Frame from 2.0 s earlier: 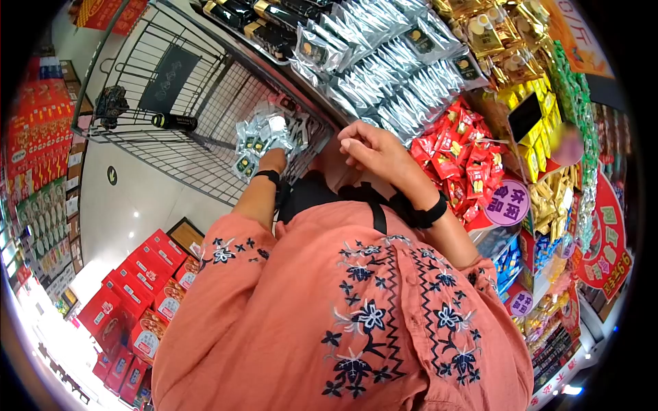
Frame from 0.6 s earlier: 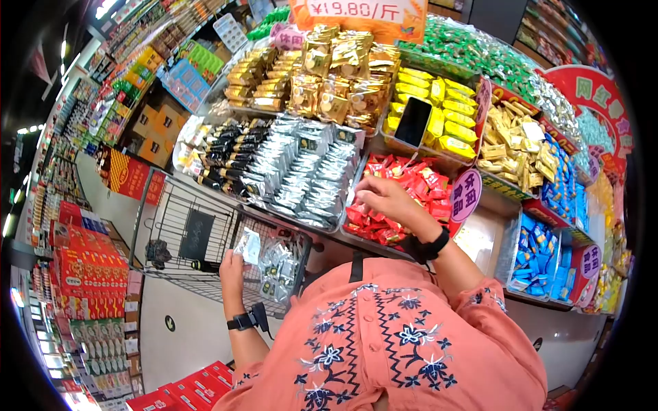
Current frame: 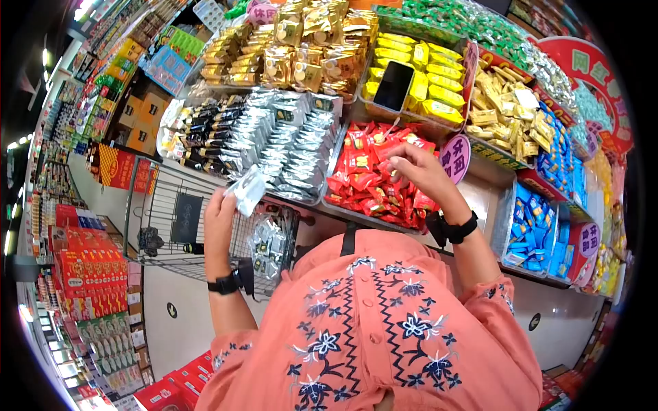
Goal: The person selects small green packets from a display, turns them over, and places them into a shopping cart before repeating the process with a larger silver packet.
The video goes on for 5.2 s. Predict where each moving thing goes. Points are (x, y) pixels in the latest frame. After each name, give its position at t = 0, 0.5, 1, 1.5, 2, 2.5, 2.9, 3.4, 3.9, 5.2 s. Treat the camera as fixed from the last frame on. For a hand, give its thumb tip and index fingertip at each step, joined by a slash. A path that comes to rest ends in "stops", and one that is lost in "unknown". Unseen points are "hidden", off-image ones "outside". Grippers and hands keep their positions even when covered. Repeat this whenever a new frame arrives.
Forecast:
silver snack packet with green label: (248, 190) (313, 183) (304, 149) (284, 144) (291, 140) (307, 129) (303, 120) (331, 122) (335, 117) (323, 111)
left hand: (232, 194)/(237, 198) (306, 175)/(302, 176) (219, 143)/(223, 144) (203, 149)/(208, 149) (201, 147)/(206, 147) (222, 129)/(226, 128) (287, 126)/(288, 120) (306, 113)/(306, 104) (310, 112)/(306, 102) (311, 116)/(306, 112)
right hand: (394, 160)/(391, 161) (322, 179)/(319, 165) (306, 144)/(310, 150) (289, 141)/(293, 143) (296, 137)/(299, 135) (314, 122)/(316, 123) (313, 120)/(312, 122) (334, 122)/(333, 121) (339, 117)/(340, 116) (337, 110)/(331, 118)

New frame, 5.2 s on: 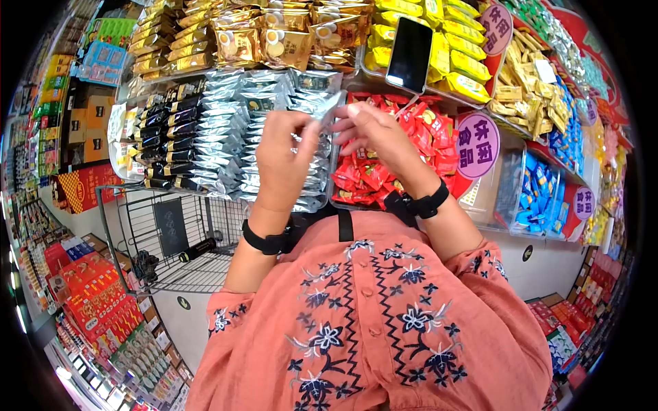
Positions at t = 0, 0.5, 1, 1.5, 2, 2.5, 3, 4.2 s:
silver snack packet with green label: (329, 110) (333, 117) (325, 110) (316, 83) (319, 90) (312, 89) stops
left hand: (316, 127)/(308, 122) (309, 136)/(301, 125) (309, 120)/(307, 107) (301, 90)/(295, 75) (320, 110)/(313, 88) (311, 126)/(299, 105) (235, 251)/(236, 249) (276, 233)/(273, 230)
right hand: (350, 109)/(339, 116) (349, 116)/(336, 119) (340, 115)/(340, 106) (336, 92)/(340, 89) (333, 89)/(339, 83) (344, 100)/(350, 91) (296, 217)/(292, 211) (271, 242)/(272, 238)

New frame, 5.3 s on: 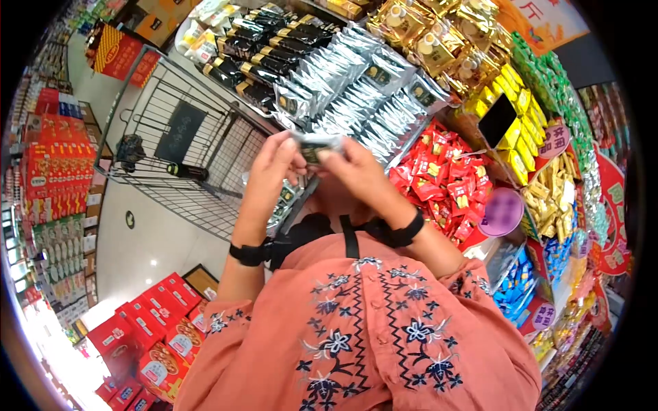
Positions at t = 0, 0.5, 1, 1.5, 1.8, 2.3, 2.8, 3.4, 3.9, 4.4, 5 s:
silver snack packet with green label: (316, 149) (434, 131) (461, 127) (413, 123) (414, 124) (416, 126) (429, 94) (420, 97) stops
left hand: (289, 143)/(297, 135) (347, 145)/(351, 145) (359, 141)/(363, 142) (414, 128)/(410, 125) (417, 124)/(414, 123) (410, 129)/(403, 121) (422, 90)/(426, 80) (417, 112)/(420, 92) (419, 116)/(418, 92) (411, 117)/(410, 103) (252, 165)/(252, 170)
right hand: (322, 156)/(316, 146) (459, 138)/(443, 124) (480, 137)/(466, 126) (428, 138)/(421, 130) (440, 133)/(433, 126) (437, 132)/(435, 130) (441, 114)/(441, 111) (434, 110)/(436, 112) (433, 110)/(435, 113) (455, 117)/(454, 118) (333, 165)/(324, 160)

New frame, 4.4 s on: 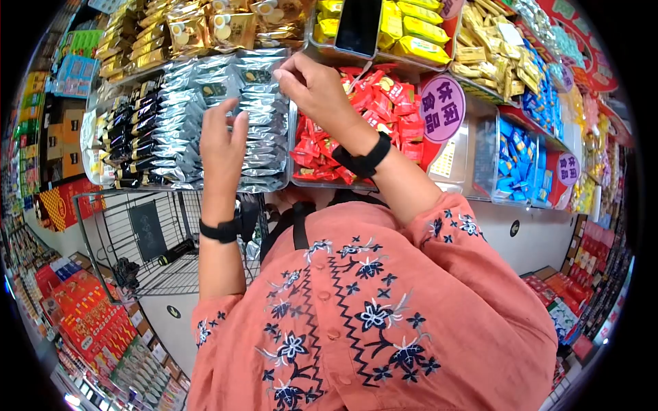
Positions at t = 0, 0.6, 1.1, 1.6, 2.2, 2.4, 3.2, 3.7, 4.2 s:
silver snack packet with green label: hidden hidden hidden hidden (217, 221) (197, 226) (227, 168) (232, 142) (217, 92)
left hand: (244, 115)/(235, 102) (195, 230)/(199, 232) (235, 212)/(235, 215) (259, 203)/(252, 207) (215, 232)/(220, 229) (198, 240)/(193, 229) unknown
right hand: (279, 77)/(283, 75) (218, 210)/(213, 208) (245, 234)/(245, 227) (250, 227)/(252, 221) (220, 227)/(223, 223) (187, 219)/(197, 219) (233, 161)/(231, 160) (239, 133)/(235, 130) (231, 88)/(235, 84)

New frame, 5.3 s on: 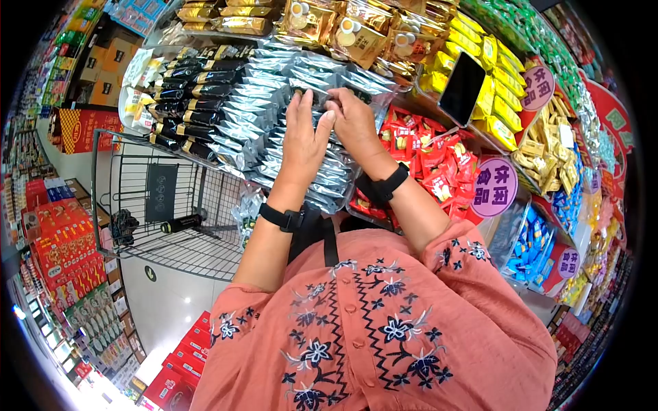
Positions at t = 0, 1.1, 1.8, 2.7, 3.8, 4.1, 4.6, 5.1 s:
silver snack packet with green label: hidden hidden hidden hidden (199, 214) (280, 189) (317, 148) (324, 137)
left hand: (332, 116)/(309, 92) (321, 106)/(295, 91) (228, 213)/(229, 212) (266, 208)/(269, 213) (204, 232)/(205, 231) (263, 218)/(259, 213) (296, 177)/(301, 170) (324, 155)/(324, 153)
right hand: (330, 102)/(331, 93) (327, 115)/(321, 108) (259, 209)/(253, 206) (269, 224)/(269, 222) (258, 210)/(258, 211) (297, 152)/(274, 169) (338, 148)/(328, 132) (350, 141)/(338, 127)

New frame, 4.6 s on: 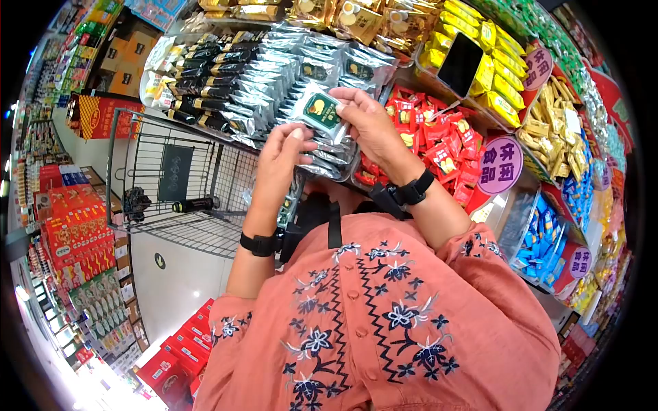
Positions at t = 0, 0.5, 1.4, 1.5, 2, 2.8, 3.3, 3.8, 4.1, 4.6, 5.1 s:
silver snack packet with green label: (321, 111) (328, 103) (363, 65) (361, 66) (355, 71) stops
silver snack packet with green label: hidden hidden hidden hidden hidden hidden hidden hidden hidden (255, 172) (228, 175)
left hand: (299, 132)/(304, 129) (326, 114)/(327, 115) (343, 96)/(345, 96) (342, 96)/(344, 96) (347, 87)/(344, 84) (359, 89)/(349, 77) (232, 151)/(237, 150) (265, 187)/(260, 184) (261, 172)/(258, 168) (262, 175)/(265, 172) (213, 198)/(224, 185)
right hand: (338, 107)/(330, 95) (350, 102)/(340, 92) (378, 70)/(382, 65) (377, 71)/(380, 66) (375, 73)/(380, 70) (377, 79)/(386, 76) (317, 117)/(314, 117) (270, 166)/(270, 168) (260, 201)/(257, 196) (261, 199)/(262, 196) (253, 188)/(236, 161)

